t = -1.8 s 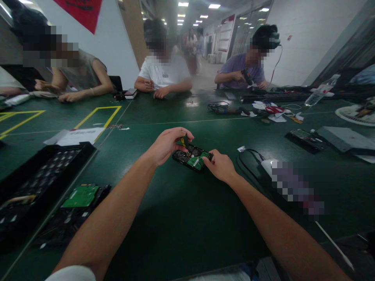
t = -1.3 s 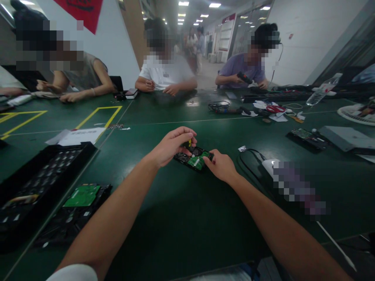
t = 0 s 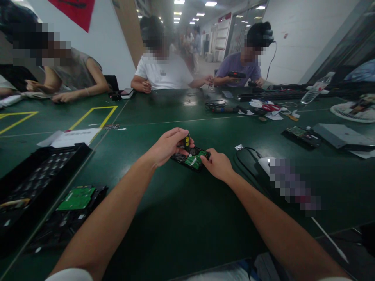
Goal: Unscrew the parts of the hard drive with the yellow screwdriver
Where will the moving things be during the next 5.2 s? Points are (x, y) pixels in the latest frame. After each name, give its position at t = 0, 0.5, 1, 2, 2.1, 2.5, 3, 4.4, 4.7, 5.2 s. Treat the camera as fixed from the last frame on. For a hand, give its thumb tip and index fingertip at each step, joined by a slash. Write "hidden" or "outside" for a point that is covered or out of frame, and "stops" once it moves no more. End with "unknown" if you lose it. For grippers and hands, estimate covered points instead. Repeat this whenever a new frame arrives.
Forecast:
left hand: (190, 131)/(190, 136) (187, 130)/(192, 140) (186, 130)/(186, 131) (188, 131)/(186, 129) (188, 131)/(187, 130) (183, 130)/(186, 127) (188, 137)/(188, 126) (186, 134)/(187, 129) (186, 135)/(188, 129) (185, 134)/(190, 132)

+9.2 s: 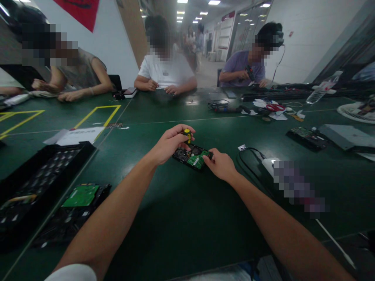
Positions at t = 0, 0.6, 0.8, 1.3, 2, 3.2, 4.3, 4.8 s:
left hand: (190, 137)/(195, 132) (186, 133)/(190, 132) (185, 133)/(187, 131) (185, 133)/(190, 134) (186, 134)/(191, 131) (186, 131)/(191, 132) (193, 137)/(196, 138) (193, 137)/(196, 138)

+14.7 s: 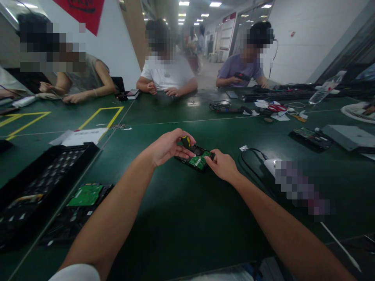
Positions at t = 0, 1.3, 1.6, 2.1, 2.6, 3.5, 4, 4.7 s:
left hand: (188, 134)/(194, 142) (191, 134)/(193, 139) (190, 132)/(194, 140) (193, 133)/(195, 134) (190, 128)/(192, 134) (188, 128)/(187, 132) (187, 127)/(192, 132) (188, 128)/(190, 134)

